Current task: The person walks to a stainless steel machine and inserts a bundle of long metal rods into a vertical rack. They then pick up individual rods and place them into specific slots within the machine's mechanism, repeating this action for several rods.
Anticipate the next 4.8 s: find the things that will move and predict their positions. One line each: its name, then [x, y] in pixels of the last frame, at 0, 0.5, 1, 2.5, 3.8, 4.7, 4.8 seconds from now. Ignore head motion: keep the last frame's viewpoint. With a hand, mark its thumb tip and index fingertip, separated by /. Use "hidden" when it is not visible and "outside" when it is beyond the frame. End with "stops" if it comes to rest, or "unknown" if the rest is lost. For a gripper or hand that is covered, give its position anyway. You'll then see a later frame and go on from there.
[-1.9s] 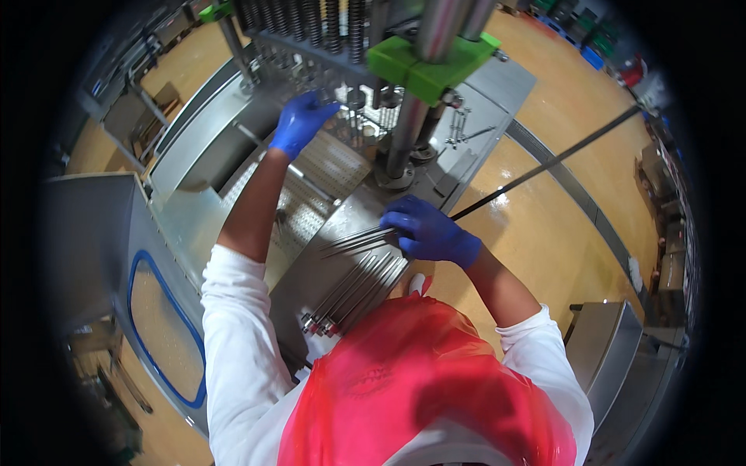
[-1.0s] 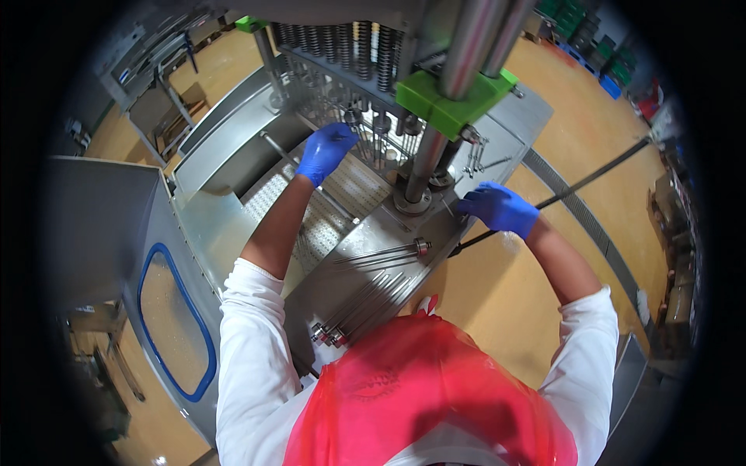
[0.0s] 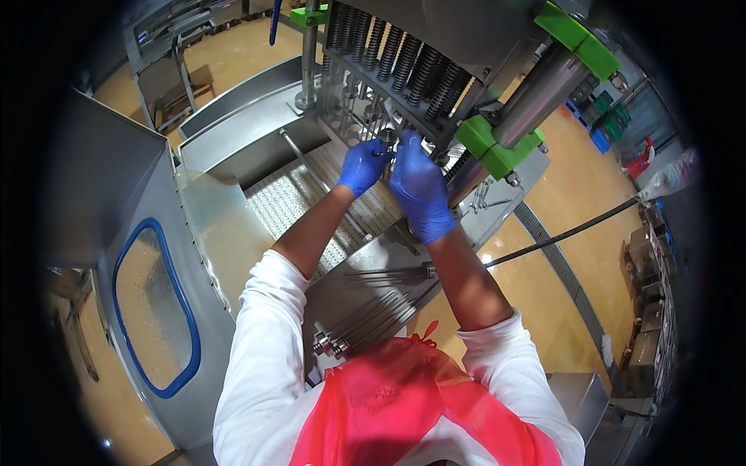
flat metal bar tool: [394, 119] [385, 121] [433, 237] hidden hidden hidden hidden
left hand: [391, 155]/[385, 154] [388, 155]/[384, 158] [393, 163]/[383, 162] [383, 146]/[384, 154] [421, 89]/[415, 80] [384, 104]/[378, 91] [385, 134]/[382, 120]
right hand: [400, 153]/[401, 144] [393, 156]/[397, 141] [448, 251]/[447, 235] [391, 150]/[389, 144] [376, 151]/[392, 145] [375, 163]/[389, 158] [364, 175]/[377, 167]

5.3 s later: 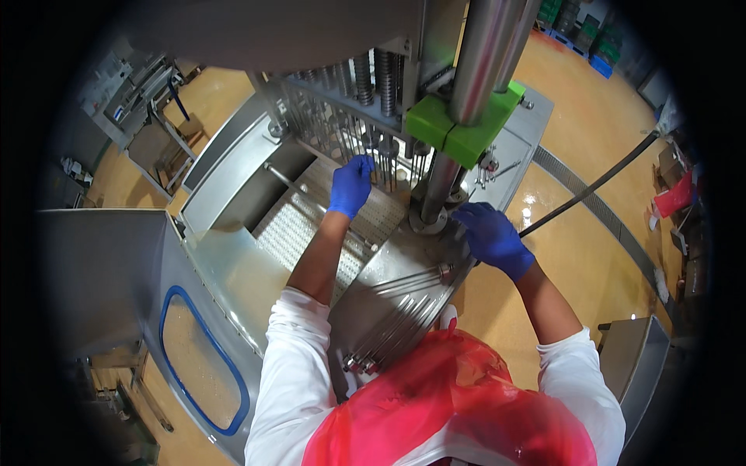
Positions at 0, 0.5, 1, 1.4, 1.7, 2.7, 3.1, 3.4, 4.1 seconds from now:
steel needle cluster with round hub: [368, 149] [369, 145] [367, 161] [363, 151] [356, 149] [308, 147] [323, 143] [340, 146] [358, 150]
flat metal bar tool: [458, 231] [448, 236] [438, 236] [460, 244] [458, 235] [471, 228] stops
left hand: [369, 164]/[366, 161] [374, 153]/[370, 147] [373, 159]/[366, 159] [375, 152]/[370, 152] [368, 150]/[360, 148] [328, 143]/[316, 132] [343, 138]/[332, 131] [358, 144]/[344, 134] [375, 149]/[356, 137]
right hand: [467, 232]/[457, 214] [471, 236]/[462, 228] [472, 242]/[466, 231] [488, 239]/[480, 228] [482, 231]/[471, 219] [465, 228]/[461, 211] [479, 247]/[480, 234] stops

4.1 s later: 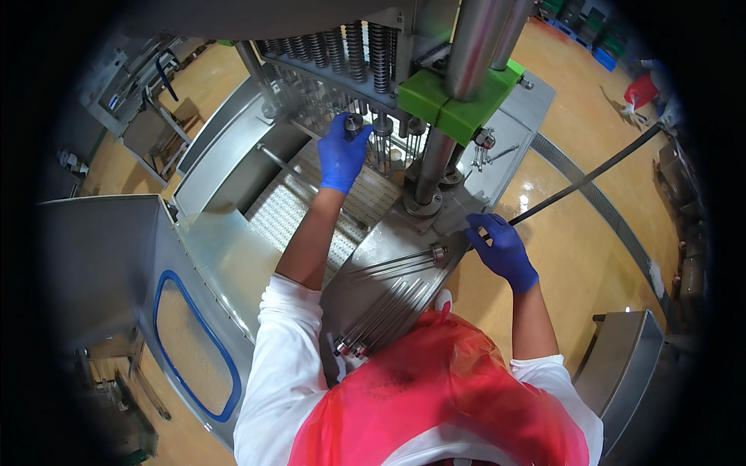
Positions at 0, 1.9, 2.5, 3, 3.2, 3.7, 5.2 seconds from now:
left hand: [370, 127]/[351, 114] [366, 132]/[364, 127] [347, 120]/[356, 127] [347, 60]/[341, 55] [366, 53]/[358, 45] [367, 52]/[363, 45] [373, 50]/[368, 43]
right hand: [471, 233]/[473, 218] [360, 147]/[360, 141] [346, 140]/[356, 124] [354, 135]/[366, 125] [353, 138]/[363, 128] [354, 137]/[365, 127] [480, 208]/[465, 201]

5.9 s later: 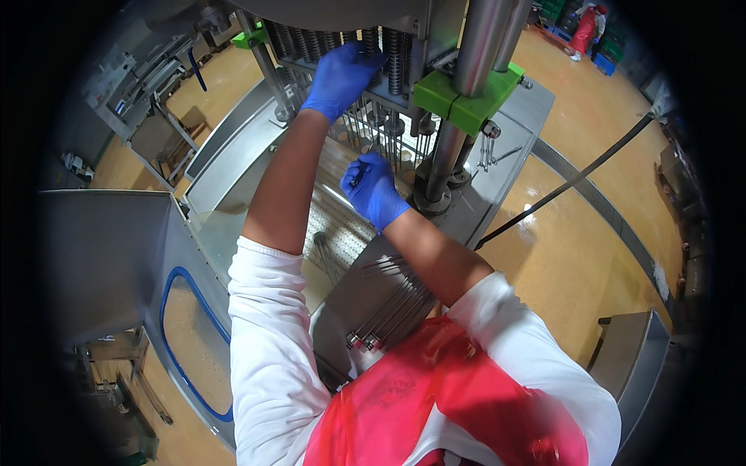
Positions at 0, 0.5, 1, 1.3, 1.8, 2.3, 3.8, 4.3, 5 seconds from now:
steel needle cluster with round hub: [387, 266] [387, 266] [387, 266] [387, 266] [387, 266] [387, 266] [387, 266] [387, 266] [349, 159]
steel needle cluster with round hub: [325, 250] [325, 250] [325, 250] [325, 250] [325, 250] [325, 250] [306, 229] [314, 236] hidden
flat metal bar tool: [357, 149] [345, 138] [353, 174] [442, 228] [452, 214] hidden hidden hidden hidden
left hand: [383, 57]/[372, 54] [383, 55]/[373, 55] [388, 58]/[382, 58] [385, 58]/[376, 51] [329, 165]/[328, 160] [334, 239]/[309, 256] [318, 219]/[311, 227] [319, 219]/[304, 228] [360, 171]/[358, 161]
right hand: [359, 154]/[363, 161] [348, 134]/[348, 135] [341, 192]/[339, 196] [469, 231]/[456, 213] [476, 213]/[464, 200] [478, 218]/[466, 199] [458, 248]/[449, 232] [456, 254]/[446, 232] [443, 230]/[444, 200]

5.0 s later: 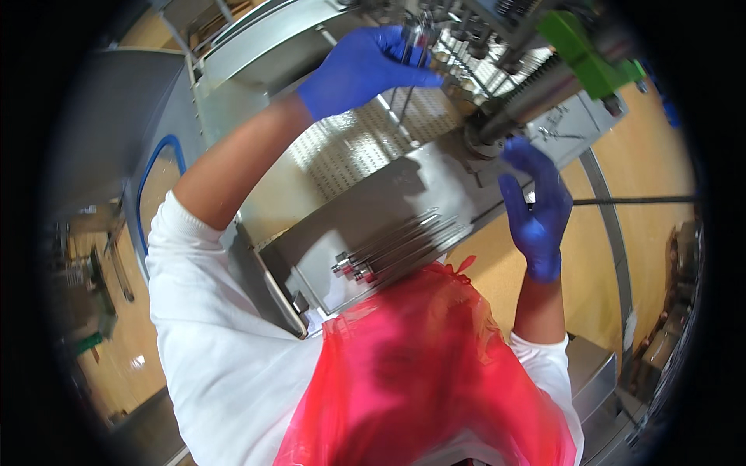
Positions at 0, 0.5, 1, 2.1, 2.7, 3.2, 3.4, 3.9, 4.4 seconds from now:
steel needle cluster with round hub: [413, 58] [377, 68] [388, 82] [403, 56] [452, 69] [475, 77] [473, 73] [479, 74] [488, 73]
left hand: [423, 75]/[423, 64] [375, 37]/[377, 36] [381, 47]/[385, 46] [416, 52]/[414, 38] [471, 78]/[463, 75] [487, 87]/[477, 73] stops
right hand: [494, 180]/[511, 147] [474, 217]/[476, 200] [476, 214]/[476, 198] [477, 214]/[476, 203] [476, 216]/[475, 202] [477, 217]/[475, 205] [475, 216]/[474, 202] [513, 203]/[515, 186] [509, 194]/[510, 178]

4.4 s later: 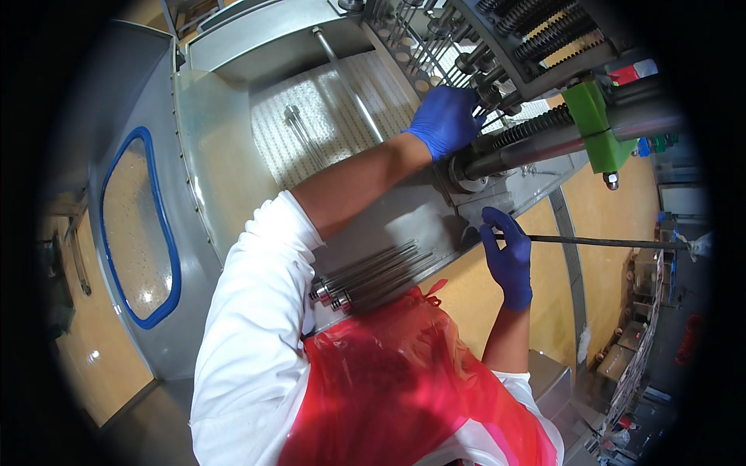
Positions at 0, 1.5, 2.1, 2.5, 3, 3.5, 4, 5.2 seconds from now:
steel needle cluster with round hub: [480, 105] [465, 110] [462, 113] [462, 112] [463, 115] [466, 115] stops
flat metal bar tool: [480, 210] [534, 116] [494, 110] [480, 118] [485, 125] [485, 115] [481, 120] [494, 196]
left hand: [482, 120]/[472, 108] [470, 123]/[461, 116] [472, 126]/[460, 119] [471, 128]/[459, 121] [473, 127]/[463, 119] [468, 128]/[462, 120] [468, 131]/[456, 124] [478, 126]/[459, 122]
right hand: [486, 229]/[489, 213] [512, 172]/[531, 153] [496, 162]/[505, 153] [485, 161]/[497, 145] [486, 163]/[497, 150] [485, 168]/[497, 153] [475, 172]/[490, 139] [498, 231]/[505, 212]

